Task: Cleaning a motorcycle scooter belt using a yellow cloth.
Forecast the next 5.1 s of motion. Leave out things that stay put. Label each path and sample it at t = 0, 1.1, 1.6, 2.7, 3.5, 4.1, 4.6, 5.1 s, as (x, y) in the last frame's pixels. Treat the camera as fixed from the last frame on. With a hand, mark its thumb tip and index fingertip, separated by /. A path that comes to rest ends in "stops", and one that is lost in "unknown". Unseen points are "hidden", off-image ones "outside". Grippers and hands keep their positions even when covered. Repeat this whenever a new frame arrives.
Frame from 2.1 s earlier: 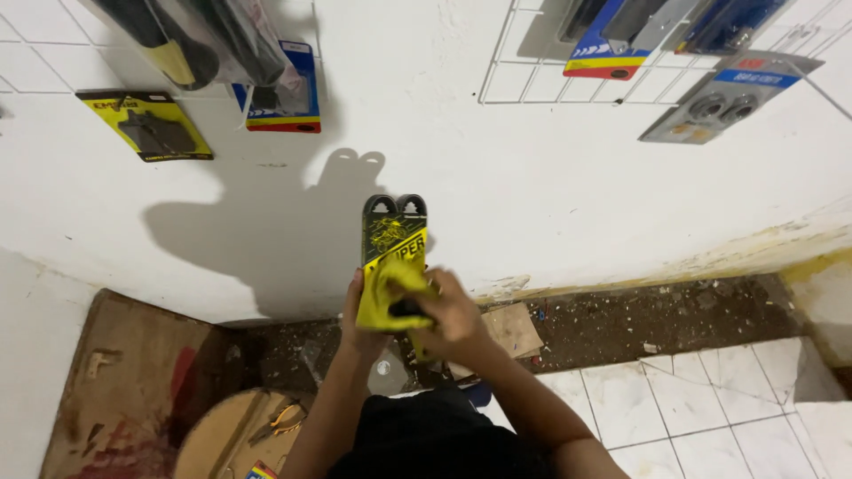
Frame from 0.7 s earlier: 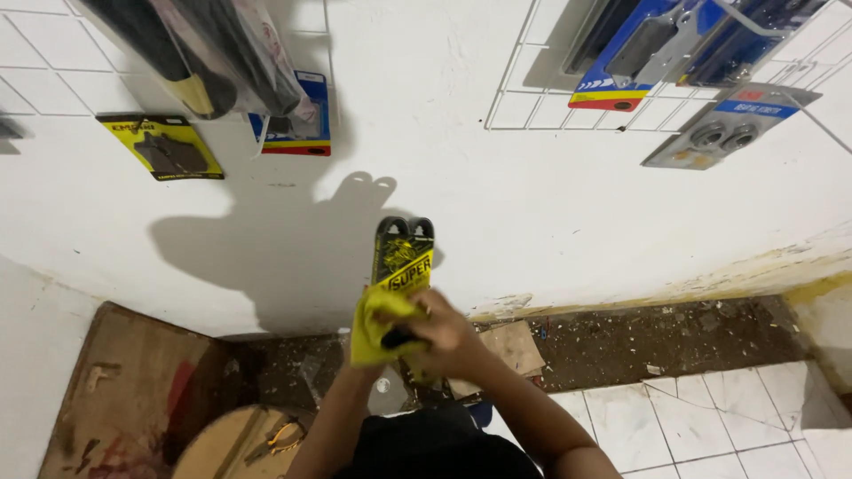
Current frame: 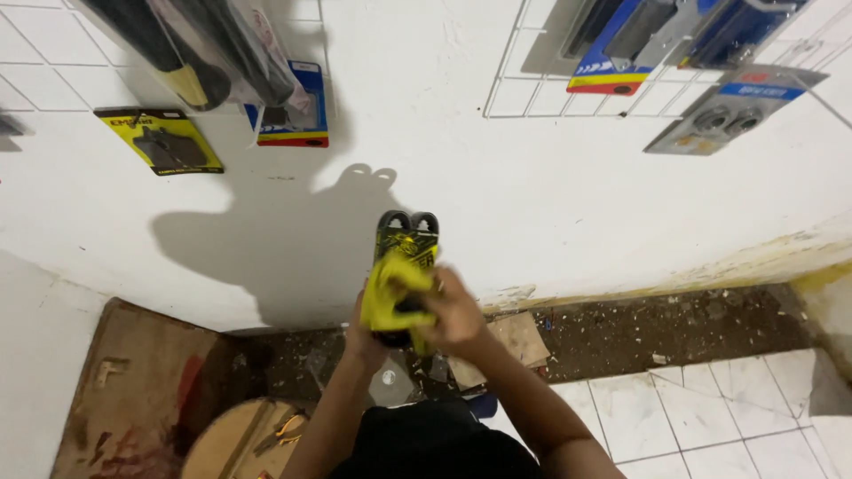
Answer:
scooter belt in yellow and black packaging: (403, 275) (381, 259) (370, 254) (369, 252) (375, 260) (379, 264) (377, 263) (382, 269)
yellow cloth with black patch: (398, 295) (394, 307) (387, 330) (386, 324) (409, 297) (414, 293) (384, 318) (380, 334)
left hand: (360, 285)/(390, 281) (349, 272)/(379, 273) (337, 275)/(372, 272) (341, 275)/(370, 274) (338, 274)/(377, 276) (343, 278)/(374, 276) (344, 284)/(373, 279) (347, 295)/(379, 291)
right hand: (412, 312)/(404, 296) (402, 330)/(406, 314) (399, 349)/(390, 320) (401, 348)/(395, 325) (411, 315)/(410, 306) (421, 307)/(413, 298) (397, 338)/(392, 320) (397, 344)/(392, 325)

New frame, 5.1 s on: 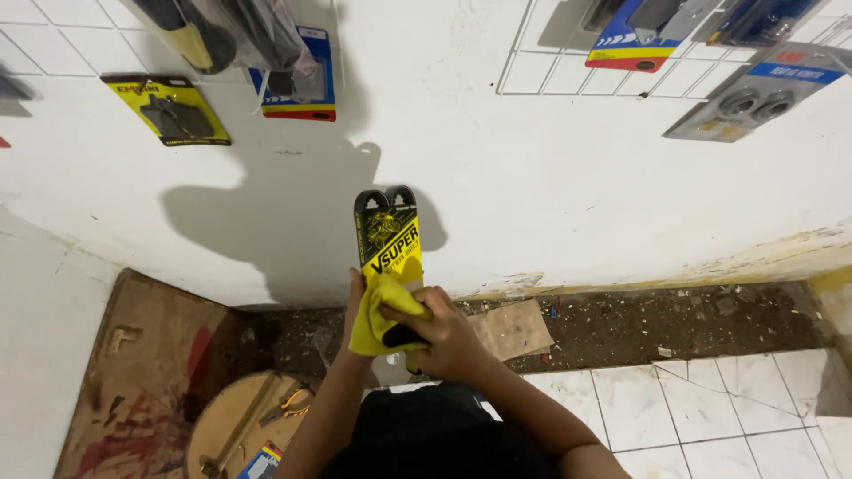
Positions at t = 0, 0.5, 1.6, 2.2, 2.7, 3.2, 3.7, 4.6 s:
scooter belt in yellow and black packaging: (390, 253) (400, 261) (395, 264) (398, 262) (408, 263) (407, 261) (403, 265) (409, 268)
yellow cloth with black patch: (386, 318) (390, 296) (395, 241) (411, 249) (442, 226) (438, 244) (432, 256) (425, 216)
left hand: (354, 277)/(386, 275) (374, 280)/(402, 279) (374, 278)/(391, 270) (367, 271)/(392, 266) (378, 277)/(403, 274) (375, 277)/(404, 274) (367, 277)/(397, 274) (389, 286)/(407, 270)
right hand: (402, 329)/(398, 309) (395, 307)/(398, 292) (399, 268)/(394, 249) (411, 269)/(405, 261) (446, 246)/(439, 237) (437, 267)/(436, 242) (432, 277)/(430, 273) (426, 245)/(421, 231)

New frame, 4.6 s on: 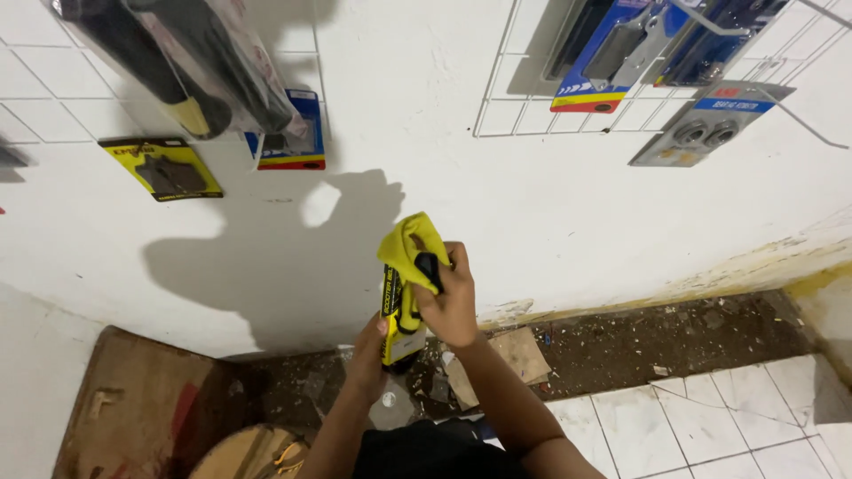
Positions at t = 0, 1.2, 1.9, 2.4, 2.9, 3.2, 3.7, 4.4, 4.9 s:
scooter belt in yellow and black packaging: (402, 305) (411, 308) (408, 322) (398, 317) (407, 325) (386, 306) (404, 319) (403, 320) (388, 290)
yellow cloth with black patch: (415, 254) (440, 257) (441, 277) (406, 364) (432, 271) (387, 365) (413, 296) (426, 270) (395, 332)
left hand: (384, 324)/(401, 307) (385, 321)/(397, 308) (383, 318)/(401, 317) (380, 313)/(405, 316) (398, 312)/(399, 317) (377, 320)/(395, 318) (390, 299)/(411, 305) (383, 304)/(400, 319) (384, 308)/(402, 321)
right hand: (418, 282)/(412, 269) (436, 271)/(437, 263) (433, 290)/(434, 294) (417, 370)/(403, 361) (438, 292)/(429, 274) (396, 379)/(389, 355) (416, 321)/(413, 302) (423, 283)/(420, 278) (404, 348)/(397, 335)

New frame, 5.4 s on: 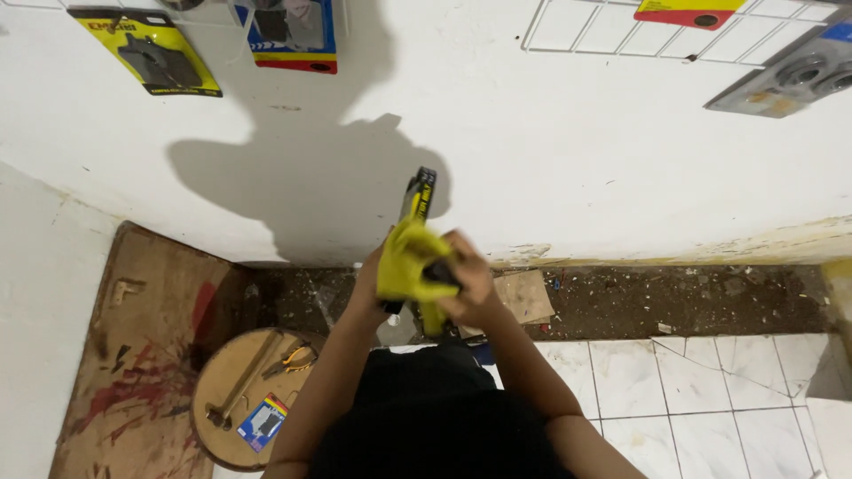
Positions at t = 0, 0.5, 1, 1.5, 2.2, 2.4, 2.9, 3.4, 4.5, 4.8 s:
scooter belt in yellow and black packaging: (409, 239) (423, 252) (421, 248) (406, 230) (406, 237) (402, 231) (402, 233) (409, 239) (415, 246) (402, 229)
yellow cloth with black patch: (417, 267) (459, 208) (445, 236) (425, 265) (420, 253) (404, 295) (417, 227) (423, 225) (444, 209) (405, 285)
left hand: (400, 235)/(414, 251) (402, 240)/(418, 253) (409, 234)/(420, 250) (394, 221)/(403, 234) (390, 228)/(408, 244) (381, 227)/(404, 249) (386, 227)/(401, 240) (390, 226)/(411, 244) (396, 230)/(412, 243) (394, 217)/(413, 236)
right hand: (423, 288)/(426, 276) (454, 226)/(456, 229) (445, 256)/(445, 248) (424, 279)/(428, 277) (424, 270)/(423, 254) (410, 309)/(407, 295) (420, 249)/(419, 226) (430, 252)/(425, 238) (440, 225)/(440, 212) (408, 302)/(412, 298)

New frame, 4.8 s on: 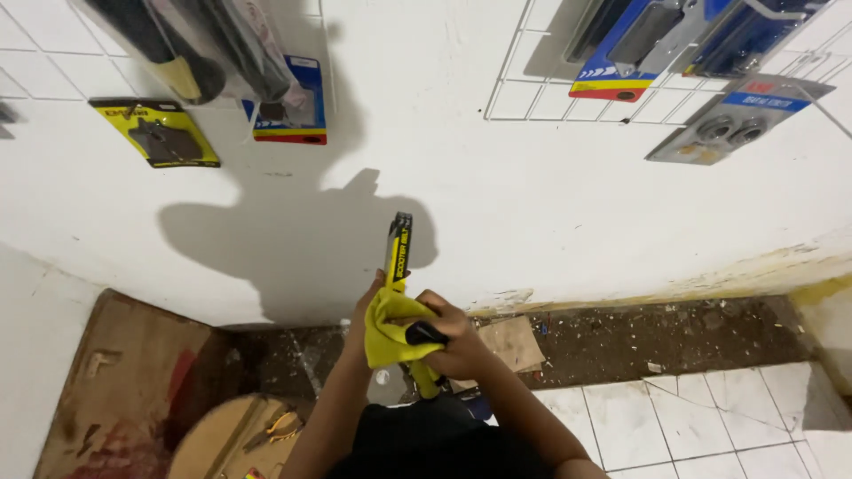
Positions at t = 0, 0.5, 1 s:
scooter belt in yellow and black packaging: (395, 277) (410, 284) (412, 301)
yellow cloth with black patch: (402, 330) (437, 245) (435, 262)
left hand: (388, 266)/(406, 283) (392, 274)/(406, 291) (398, 281)/(418, 299)
right hand: (406, 346)/(409, 342) (434, 264)/(432, 259) (434, 289)/(434, 273)

